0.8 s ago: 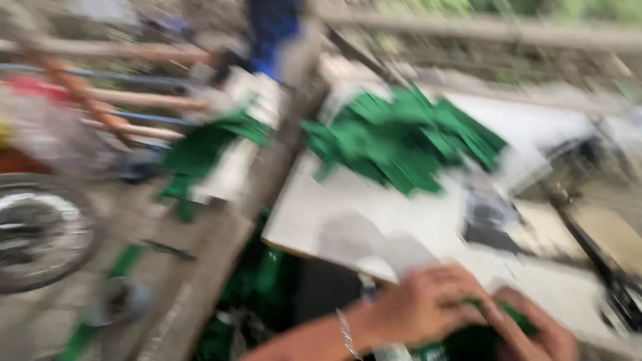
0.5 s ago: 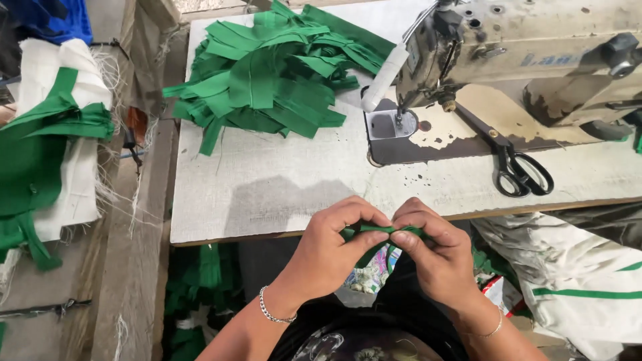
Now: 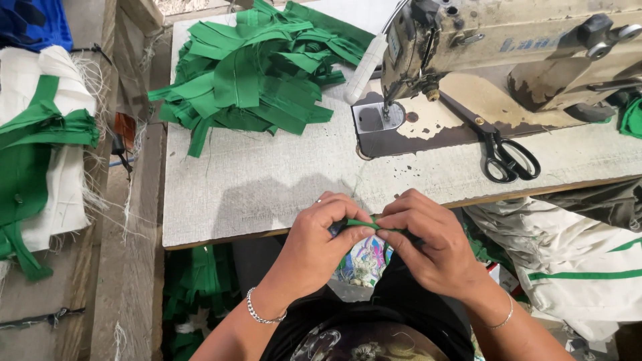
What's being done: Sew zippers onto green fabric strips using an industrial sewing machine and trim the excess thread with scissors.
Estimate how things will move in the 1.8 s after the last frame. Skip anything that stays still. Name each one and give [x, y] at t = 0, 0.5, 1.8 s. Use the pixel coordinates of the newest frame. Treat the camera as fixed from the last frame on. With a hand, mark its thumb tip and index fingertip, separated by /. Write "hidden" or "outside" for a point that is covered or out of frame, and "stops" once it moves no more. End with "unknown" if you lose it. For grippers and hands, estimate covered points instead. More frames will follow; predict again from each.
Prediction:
green fabric strip with zipper: [369, 226] [292, 295] [328, 168]
left hand: [371, 230]/[368, 229] [303, 265]/[298, 270] [381, 151]/[375, 150]
right hand: [381, 230]/[381, 226] [363, 185]/[360, 139] [381, 174]/[382, 158]

